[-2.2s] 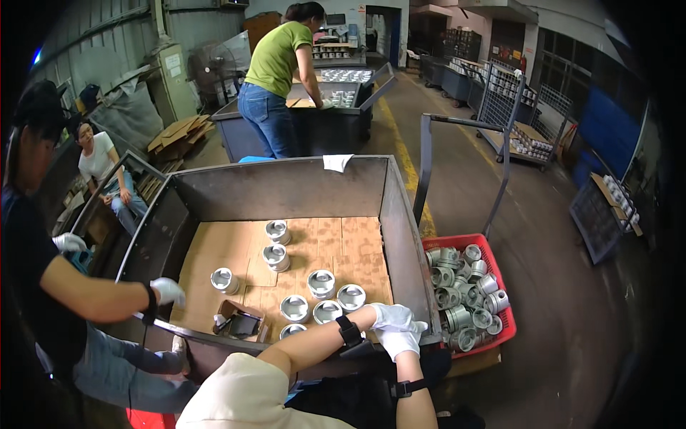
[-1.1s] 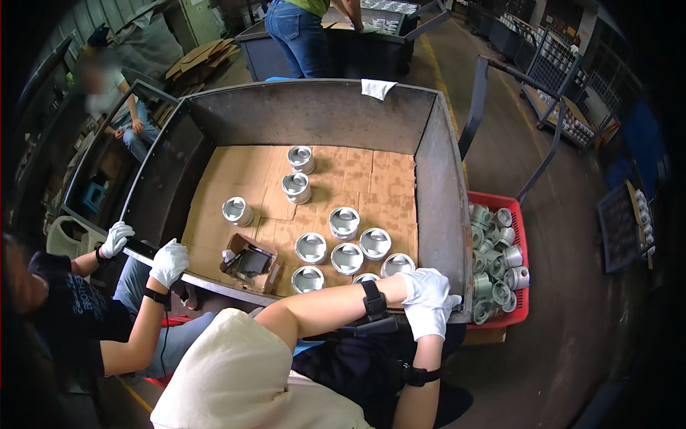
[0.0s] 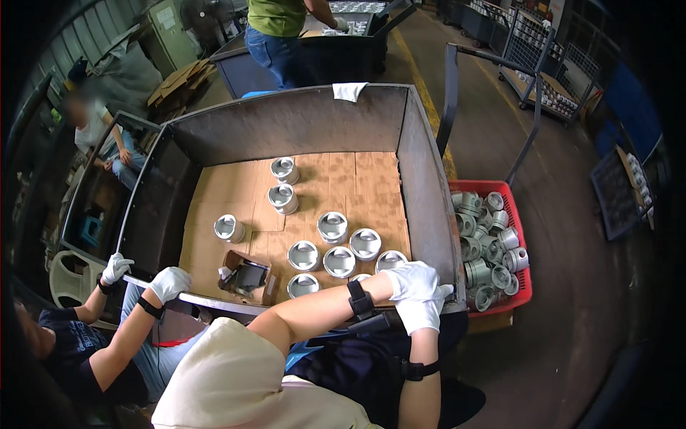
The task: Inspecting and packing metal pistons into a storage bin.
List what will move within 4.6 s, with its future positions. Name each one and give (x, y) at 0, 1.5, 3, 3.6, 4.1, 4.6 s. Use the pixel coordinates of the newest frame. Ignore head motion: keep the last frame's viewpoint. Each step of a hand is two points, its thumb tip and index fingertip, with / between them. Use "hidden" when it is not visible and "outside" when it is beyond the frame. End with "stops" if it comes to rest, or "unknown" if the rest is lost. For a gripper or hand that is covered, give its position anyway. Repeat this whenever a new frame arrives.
silver metal piston: (332, 227) (333, 204) (357, 179) stops
silver metal piston: (339, 262) (334, 235) (346, 201) stops
silver metal piston: (303, 255) (303, 255) (296, 245) (292, 180) stops
silver metal piston: (303, 286) (303, 286) (295, 279) (291, 209) (296, 202) (296, 202)
left hand: (440, 294)/(421, 290) (324, 226)/(323, 217) (292, 268)/(290, 265) (288, 195)/(289, 192) (346, 260)/(346, 252) (360, 277)/(359, 259)
right hand: (395, 279)/(407, 269) (406, 283)/(410, 276) (408, 284)/(412, 278) (411, 286)/(414, 275) (408, 281)/(413, 273) (405, 280)/(411, 274)

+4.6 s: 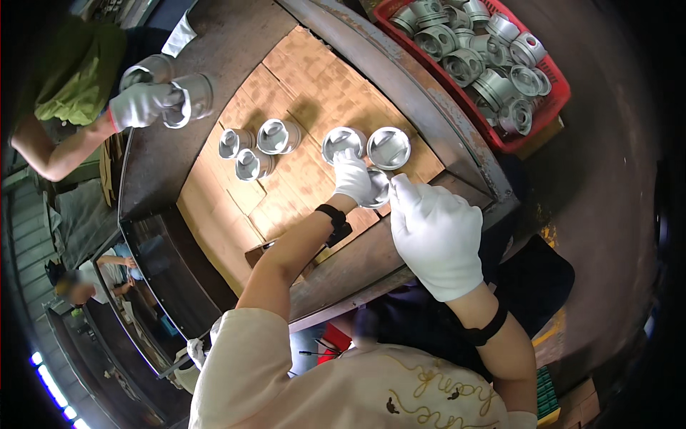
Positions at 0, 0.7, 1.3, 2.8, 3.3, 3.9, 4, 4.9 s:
silver metal piston: (343, 146) (288, 77) (282, 79) stops
silver metal piston: (372, 188) (311, 104) (303, 105) stops
silver metal piston: (388, 148) (388, 148) (388, 146) hidden (265, 154) stops
left hand: (372, 176)/(357, 158) (296, 90)/(292, 84) (402, 168)/(398, 166) (300, 128)/(307, 115) (322, 180)/(329, 165) (350, 271)/(369, 247) (343, 249)/(358, 227) (406, 174)/(402, 164)
right hand: (405, 198)/(408, 185) (404, 201)/(410, 187) (404, 200)/(409, 188) (406, 195)/(410, 198) (382, 187)/(385, 189) (408, 173)/(414, 176) (406, 173)/(415, 175) (398, 194)/(410, 178)

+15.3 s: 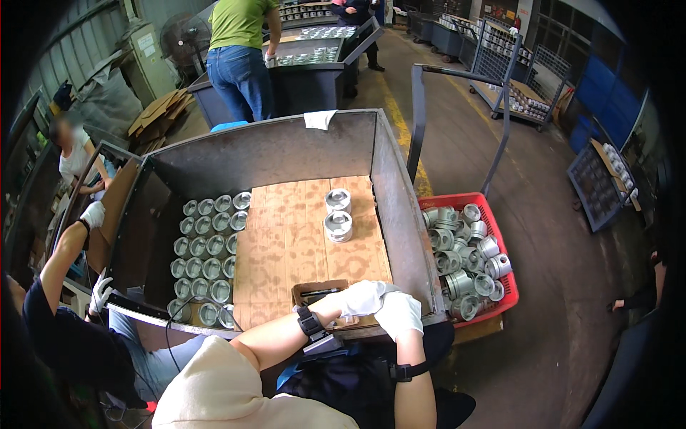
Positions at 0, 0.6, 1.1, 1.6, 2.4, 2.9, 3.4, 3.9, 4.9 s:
right hand: (383, 304)/(385, 303) (379, 305)/(384, 303) (384, 303)/(386, 304) (374, 300)/(373, 299) (370, 297)/(368, 297) stops

